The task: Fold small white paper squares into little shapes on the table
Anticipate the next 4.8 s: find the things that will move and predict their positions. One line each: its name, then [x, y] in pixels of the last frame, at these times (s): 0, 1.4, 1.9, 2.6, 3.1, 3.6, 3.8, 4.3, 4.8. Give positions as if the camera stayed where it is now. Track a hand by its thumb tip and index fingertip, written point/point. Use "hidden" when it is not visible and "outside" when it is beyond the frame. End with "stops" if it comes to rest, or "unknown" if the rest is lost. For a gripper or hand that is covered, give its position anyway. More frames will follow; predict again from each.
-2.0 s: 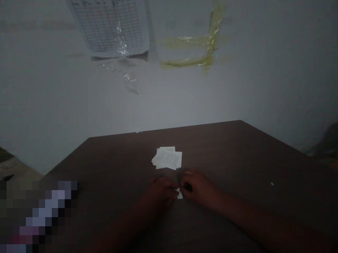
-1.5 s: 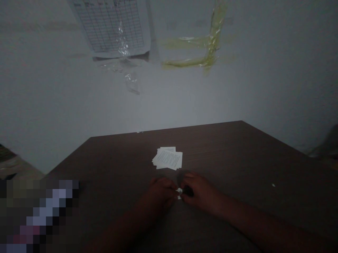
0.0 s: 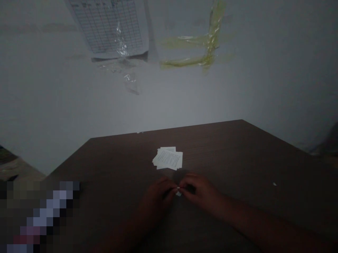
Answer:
small folded white paper: [178, 192] [180, 218] [178, 206] [179, 194] stops
left hand: [173, 190]/[178, 196] [177, 208]/[182, 199] [177, 214]/[178, 203] [173, 200]/[178, 198] [170, 197]/[179, 190] [174, 199]/[181, 188] [180, 198]/[182, 189] [178, 193]/[175, 199] [178, 192]/[174, 197]
right hand: [177, 192]/[179, 194] [183, 199]/[182, 198] [181, 227]/[170, 203] [179, 198]/[180, 196] [178, 194]/[181, 193] [177, 192]/[179, 187] [177, 192]/[179, 187] [176, 194]/[180, 197] [178, 193]/[180, 196]

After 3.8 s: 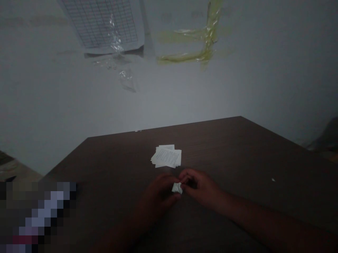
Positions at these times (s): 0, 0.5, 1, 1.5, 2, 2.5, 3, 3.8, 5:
small folded white paper: [177, 188] [178, 191] [177, 190] [178, 181] [179, 187] [178, 182] [177, 185] [179, 187] [179, 194]
left hand: [179, 196]/[182, 186] [177, 191]/[174, 197] [178, 190]/[173, 195] [172, 184]/[167, 187] [176, 197]/[180, 194] [170, 187]/[170, 189] [173, 189]/[177, 185] [174, 192]/[173, 194] [176, 206]/[181, 196]
right hand: [176, 189]/[178, 184] [175, 192]/[179, 195] [177, 191]/[180, 193] [184, 184]/[186, 184] [183, 187]/[185, 187] [183, 181]/[186, 183] [176, 191]/[180, 189] [180, 191]/[182, 187] [182, 199]/[177, 193]

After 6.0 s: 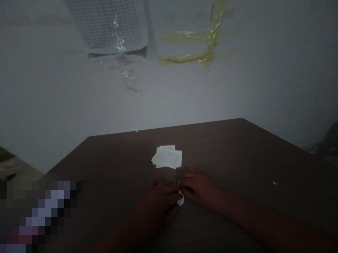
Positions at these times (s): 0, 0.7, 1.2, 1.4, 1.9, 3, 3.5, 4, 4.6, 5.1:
small folded white paper: [181, 196] [181, 193] [178, 191] stops
right hand: [181, 189]/[180, 193] [178, 211]/[177, 182] [178, 191]/[174, 178] [179, 192]/[174, 178] [176, 199]/[172, 178] [176, 203]/[169, 179] [174, 204]/[170, 181] [176, 203]/[171, 181] [178, 199]/[170, 182] [179, 195]/[175, 190]

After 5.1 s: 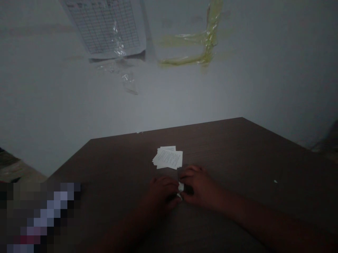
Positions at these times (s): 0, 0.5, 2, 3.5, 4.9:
small folded white paper: [180, 191] [180, 194] [181, 189] [176, 182] [187, 172]
left hand: [175, 199]/[181, 196] [175, 201]/[182, 194] [174, 197]/[181, 196] [171, 205]/[183, 188] [166, 183]/[170, 167]
right hand: [181, 195]/[177, 190] [182, 190]/[180, 188] [186, 186]/[183, 186] [186, 187]/[181, 188] [190, 181]/[186, 183]

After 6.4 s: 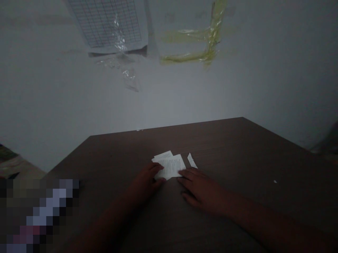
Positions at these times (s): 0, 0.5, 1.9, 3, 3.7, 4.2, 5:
stack of white paper squares: [168, 164] [167, 167] [167, 168] [167, 168] [168, 164] [161, 157] [161, 156]
printed white paper square: [170, 167] [170, 170] [169, 172] [170, 172] [171, 181] [173, 188] [175, 191]
left hand: [161, 179]/[164, 170] [158, 180]/[163, 178] [158, 174]/[163, 179] [159, 176]/[161, 182] [160, 186]/[168, 180] [152, 173]/[160, 168] [163, 193]/[171, 186]
right hand: [181, 196]/[174, 184] [181, 193]/[175, 189] [182, 189]/[173, 184] [184, 187]/[171, 182] [187, 194]/[177, 193] [182, 207]/[180, 209] [188, 198]/[182, 200]

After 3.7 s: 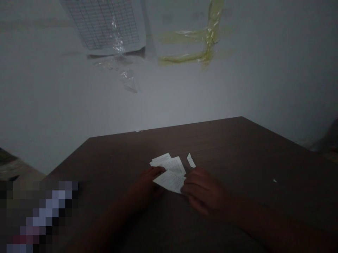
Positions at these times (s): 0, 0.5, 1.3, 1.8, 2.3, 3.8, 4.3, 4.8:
stack of white paper squares: [167, 164] [161, 157] stops
printed white paper square: [171, 181] [173, 189] [175, 191] [173, 191] [176, 192] stops
left hand: [160, 186]/[168, 181] [152, 173]/[160, 169] [163, 194]/[171, 186] [167, 203]/[176, 186] [177, 210]/[181, 189] [165, 195]/[170, 194] [166, 196]/[170, 190] [165, 196]/[171, 188]
right hand: [187, 194]/[177, 194] [182, 208]/[180, 209] [188, 198]/[182, 200] [186, 191]/[182, 197] [182, 198]/[170, 194] [182, 210]/[171, 204] [182, 211]/[172, 207] [184, 209]/[174, 209]

